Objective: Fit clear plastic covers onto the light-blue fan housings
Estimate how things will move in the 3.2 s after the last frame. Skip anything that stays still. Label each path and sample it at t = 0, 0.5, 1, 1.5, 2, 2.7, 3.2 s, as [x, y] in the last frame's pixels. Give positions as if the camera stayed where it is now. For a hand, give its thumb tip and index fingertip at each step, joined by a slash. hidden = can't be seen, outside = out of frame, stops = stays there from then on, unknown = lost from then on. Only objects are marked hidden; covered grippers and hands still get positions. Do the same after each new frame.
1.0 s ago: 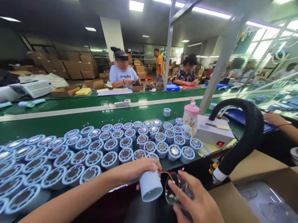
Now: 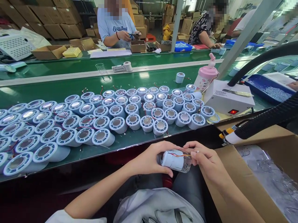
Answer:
light-blue fan housing: [173, 160] [173, 158] [175, 164] [177, 164] [211, 146] [211, 140] [211, 140]
clear plastic cover: [183, 163] [182, 161] [184, 166] [185, 166] [214, 152] [213, 147] [214, 147]
left hand: [176, 180]/[182, 149] [174, 172]/[176, 145] [175, 186]/[182, 149] [175, 187]/[181, 148] [218, 149]/[217, 139] [218, 143]/[217, 134] [217, 146]/[220, 134]
right hand: [190, 151]/[196, 167] [185, 169]/[179, 157] [188, 173]/[182, 155] [189, 164]/[183, 155] [223, 153]/[213, 148] [223, 147]/[211, 143] [222, 147]/[213, 142]

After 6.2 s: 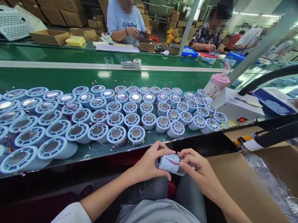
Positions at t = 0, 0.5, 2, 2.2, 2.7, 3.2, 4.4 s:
light-blue fan housing: [169, 163] [164, 161] [176, 188] [175, 185] [177, 180] [182, 185] [183, 187]
clear plastic cover: [177, 167] [171, 163] [185, 190] [183, 188] [186, 182] [190, 187] [189, 189]
left hand: [174, 182]/[177, 153] [165, 176]/[167, 149] [174, 221]/[179, 169] [171, 218]/[177, 167] [179, 207]/[180, 166] [179, 216]/[184, 166] [182, 214]/[181, 168]
right hand: [179, 162]/[183, 172] [174, 175]/[170, 159] [187, 174]/[181, 183] [184, 167]/[177, 188] [187, 170]/[181, 187] [196, 199]/[188, 169] [193, 205]/[184, 173]

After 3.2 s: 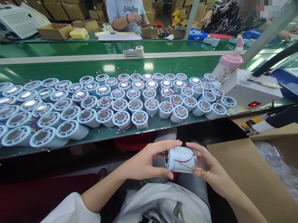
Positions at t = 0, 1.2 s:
right hand: [193, 170]/[186, 146] [190, 176]/[184, 151]

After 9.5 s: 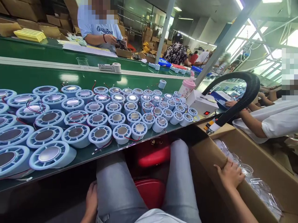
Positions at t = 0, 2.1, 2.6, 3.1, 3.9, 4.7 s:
light-blue fan housing: [139, 130] [139, 130] [137, 135] [153, 150] [174, 157] [178, 156]
left hand: [96, 180]/[98, 182] [152, 150]/[154, 152] [139, 136]/[153, 140] [148, 130]/[155, 145] [179, 176]/[179, 148] [183, 173]/[179, 142]

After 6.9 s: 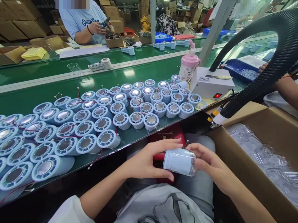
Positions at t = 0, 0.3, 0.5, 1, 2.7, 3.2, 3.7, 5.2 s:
light-blue fan housing: [177, 161] [177, 163] [176, 163] [176, 160] [101, 81] stops
clear plastic cover: [188, 164] [187, 165] [187, 165] [184, 161] [101, 82] stops
light-blue fan housing: [109, 139] [109, 139] [109, 139] [109, 139] [109, 139] [110, 148] [146, 162] [171, 159]
left hand: [175, 184]/[185, 147] [174, 188]/[184, 148] [173, 188]/[183, 149] [176, 179]/[179, 148] [108, 75]/[104, 77] [98, 153]/[118, 152] [144, 145]/[147, 160] [170, 180]/[174, 143]
right hand: [194, 158]/[185, 152] [190, 150]/[184, 159] [189, 147]/[184, 163] [185, 151]/[179, 163] unknown

